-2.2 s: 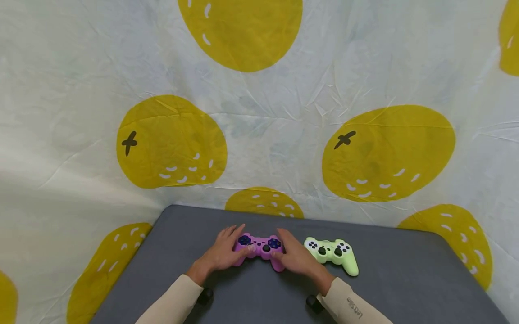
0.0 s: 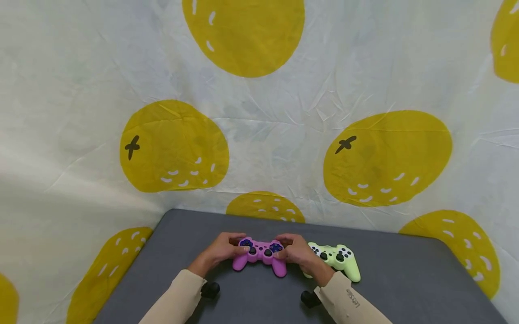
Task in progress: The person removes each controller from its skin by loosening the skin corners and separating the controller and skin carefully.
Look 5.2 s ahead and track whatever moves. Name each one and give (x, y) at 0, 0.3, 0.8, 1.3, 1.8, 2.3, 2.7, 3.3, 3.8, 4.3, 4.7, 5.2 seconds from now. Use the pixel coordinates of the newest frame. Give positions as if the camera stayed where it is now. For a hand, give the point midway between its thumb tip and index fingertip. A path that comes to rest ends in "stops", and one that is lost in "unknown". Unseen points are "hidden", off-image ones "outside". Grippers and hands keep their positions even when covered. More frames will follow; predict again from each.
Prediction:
blue game controller in pink silicone skin: (260, 251) (260, 251) (259, 252) (260, 249) (261, 247) (261, 245) (262, 243) (262, 240) (263, 238) (263, 236) (264, 235) (266, 232)
left hand: (253, 244) (252, 245) (252, 246) (253, 242) (253, 240) (253, 239) (253, 237) (253, 234) (254, 232) (255, 231) (255, 230) (258, 227)
right hand: (279, 249) (278, 250) (279, 252) (280, 248) (281, 245) (281, 244) (282, 242) (282, 239) (284, 236) (285, 235) (285, 234) (287, 231)

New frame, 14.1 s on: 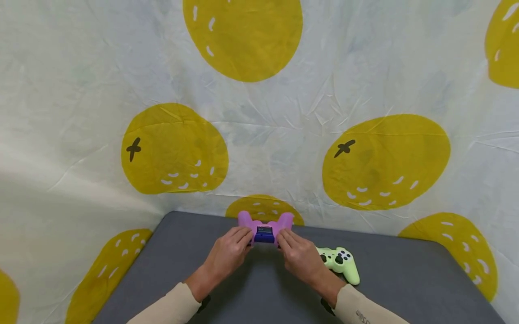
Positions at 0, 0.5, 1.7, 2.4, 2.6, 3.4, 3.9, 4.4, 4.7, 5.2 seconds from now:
blue game controller in pink silicone skin: (264, 232) (264, 234) (262, 240) (262, 243) (262, 243) (262, 245) (261, 247) (259, 249) stops
left hand: (258, 242) (257, 244) (255, 249) (254, 253) (254, 254) (255, 257) (255, 257) (253, 259) stops
right hand: (283, 241) (280, 242) (279, 250) (279, 255) (279, 255) (278, 258) (279, 259) (278, 259) (278, 263) (277, 266)

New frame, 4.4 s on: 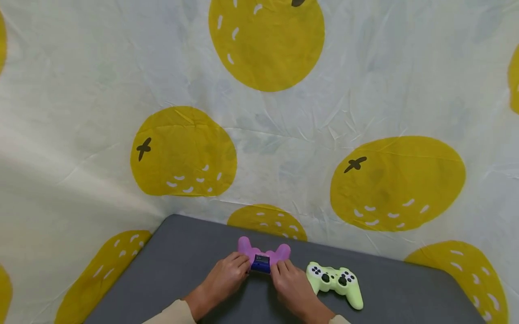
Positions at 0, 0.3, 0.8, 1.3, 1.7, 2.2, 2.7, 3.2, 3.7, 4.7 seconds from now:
right hand: (281, 273) (280, 276) (279, 279) (278, 280) (277, 281) (278, 281) (277, 282) (275, 282) (272, 279) (286, 279)

